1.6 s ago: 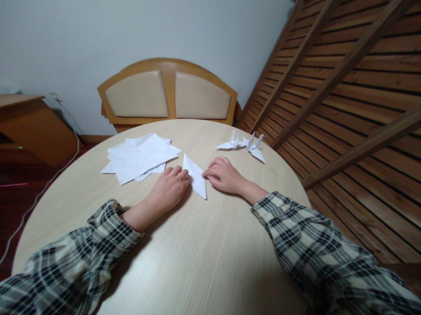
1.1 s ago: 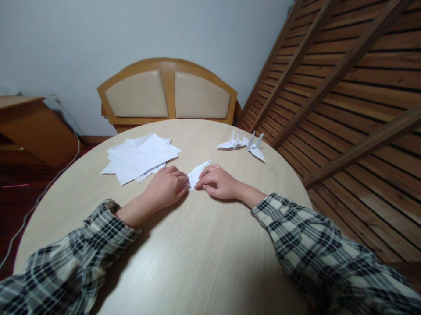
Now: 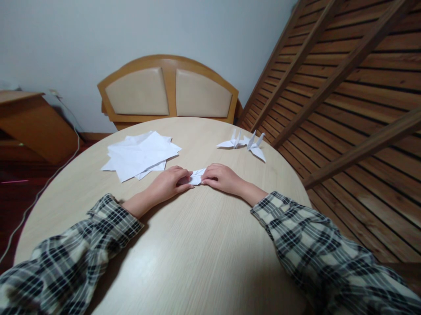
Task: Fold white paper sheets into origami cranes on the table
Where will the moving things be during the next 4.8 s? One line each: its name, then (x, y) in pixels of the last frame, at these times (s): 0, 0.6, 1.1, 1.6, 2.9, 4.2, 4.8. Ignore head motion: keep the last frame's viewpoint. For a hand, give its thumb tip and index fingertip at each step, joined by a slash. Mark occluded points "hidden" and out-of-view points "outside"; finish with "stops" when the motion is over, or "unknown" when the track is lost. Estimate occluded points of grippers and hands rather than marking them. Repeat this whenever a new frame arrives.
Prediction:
left hand: (192, 186)/(191, 179) (189, 181)/(190, 179) (185, 182)/(196, 181) (190, 183)/(196, 182) (191, 180)/(194, 178) (194, 184)/(195, 182) (192, 174)/(193, 177)
right hand: (201, 182)/(201, 183) (203, 178)/(204, 180) (210, 177)/(204, 181) (212, 176)/(207, 181) (209, 180)/(199, 183) (201, 182)/(199, 182) (200, 172)/(199, 176)

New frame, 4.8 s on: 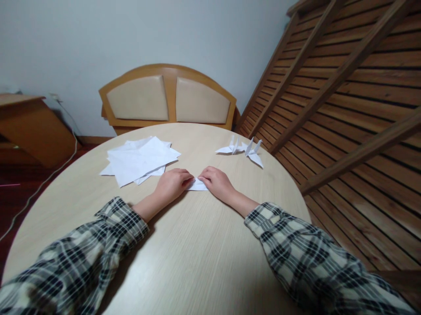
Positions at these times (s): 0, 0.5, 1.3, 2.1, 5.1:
left hand: (191, 179)/(192, 182) (196, 185)/(195, 181) (196, 187)/(193, 182) (194, 185)/(195, 187) (197, 181)/(198, 180)

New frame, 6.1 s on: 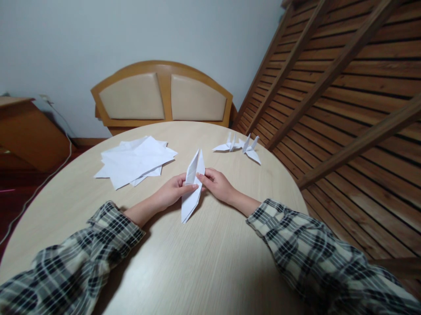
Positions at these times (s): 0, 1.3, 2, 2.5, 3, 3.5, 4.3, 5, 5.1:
partly folded white origami paper: (193, 186) (194, 197) (196, 200) (196, 201) (190, 188) (194, 184) stops
left hand: (200, 188)/(200, 186) (201, 189)/(195, 201) (204, 194)/(195, 204) (205, 196)/(194, 205) (196, 180)/(194, 190) (193, 176)/(188, 187) (192, 176)/(191, 180) (190, 173)/(185, 183) (190, 173)/(186, 183)
right hand: (195, 174)/(200, 184) (194, 179)/(199, 184) (205, 163)/(211, 180) (206, 161)/(216, 177) (192, 181)/(200, 190) (195, 177)/(196, 187) (202, 172)/(198, 172) (201, 179)/(197, 180) (201, 178)/(198, 180)

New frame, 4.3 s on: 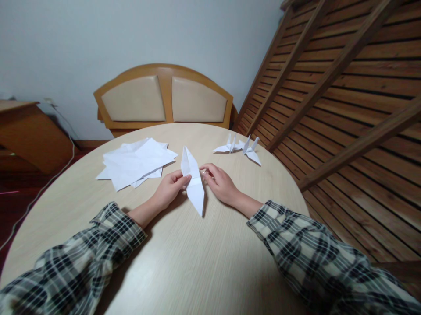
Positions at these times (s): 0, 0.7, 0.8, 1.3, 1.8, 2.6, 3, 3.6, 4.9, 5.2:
partly folded white origami paper: (193, 181) (193, 183) (193, 183) (194, 183) (195, 182) (195, 181) (195, 182) (195, 188) (193, 205) (192, 206)
left hand: (193, 177)/(192, 181) (191, 175)/(186, 184) (191, 174)/(187, 185) (191, 176)/(191, 185) (192, 176)/(192, 186) (196, 179)/(195, 184) (195, 178)/(191, 186) (197, 182)/(190, 190) (198, 186)/(184, 198) (199, 189)/(185, 199)
right hand: (203, 174)/(199, 173) (202, 180)/(198, 182) (202, 179)/(198, 182) (199, 177)/(202, 180) (199, 176)/(202, 180) (199, 177)/(203, 180) (199, 178)/(202, 179) (196, 178)/(200, 180) (196, 179)/(200, 187) (200, 171)/(207, 185)

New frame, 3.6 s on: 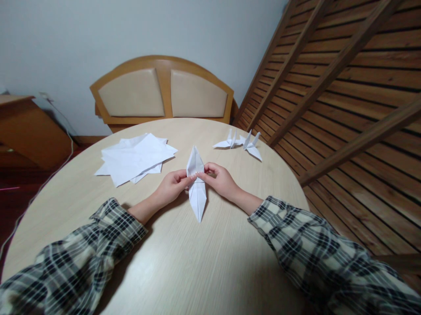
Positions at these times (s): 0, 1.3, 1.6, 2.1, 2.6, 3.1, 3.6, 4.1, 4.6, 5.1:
partly folded white origami paper: (196, 184) (194, 200) (193, 202) (193, 190) (190, 181) (196, 175) (193, 176) (189, 176) (189, 178) (191, 172)
left hand: (198, 178)/(191, 186) (199, 182)/(185, 193) (199, 184)/(186, 195) (199, 180)/(192, 187) (193, 173)/(189, 178) (192, 174)/(187, 165) (192, 171)/(195, 174) (189, 169)/(187, 174) (189, 170)/(189, 171) (192, 172)/(192, 171)
right hand: (197, 174)/(201, 176) (197, 175)/(201, 183) (201, 167)/(208, 181) (213, 155)/(211, 171) (196, 174)/(204, 182) (202, 168)/(206, 174) (197, 171)/(198, 172) (202, 176)/(191, 174) (198, 180)/(191, 177) (200, 177)/(196, 178)

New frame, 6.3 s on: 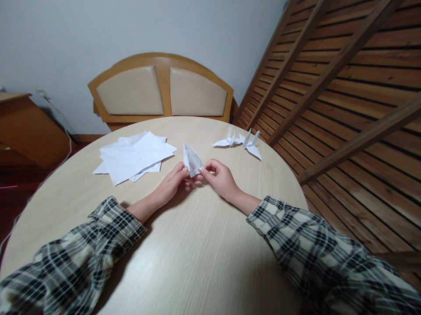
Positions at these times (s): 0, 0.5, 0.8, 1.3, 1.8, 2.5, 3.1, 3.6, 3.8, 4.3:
partly folded white origami paper: (192, 162) (191, 162) (189, 166) (190, 170) (193, 178) (197, 189) (193, 178) (189, 171) (190, 169) (193, 165)
left hand: (191, 169)/(195, 170) (196, 174)/(194, 171) (192, 169)/(193, 174) (193, 171)/(193, 179) (194, 172)/(194, 187) (200, 182)/(192, 200) (192, 172)/(190, 189) (186, 165)/(185, 178) (188, 165)/(185, 176) (191, 169)/(188, 180)
right hand: (199, 169)/(204, 172) (197, 172)/(204, 167) (194, 177)/(200, 167) (193, 179)/(197, 174) (195, 175)/(201, 182) (198, 169)/(204, 179) (197, 168)/(199, 178) (193, 177)/(194, 175) (194, 175)/(196, 174) (198, 172)/(198, 170)

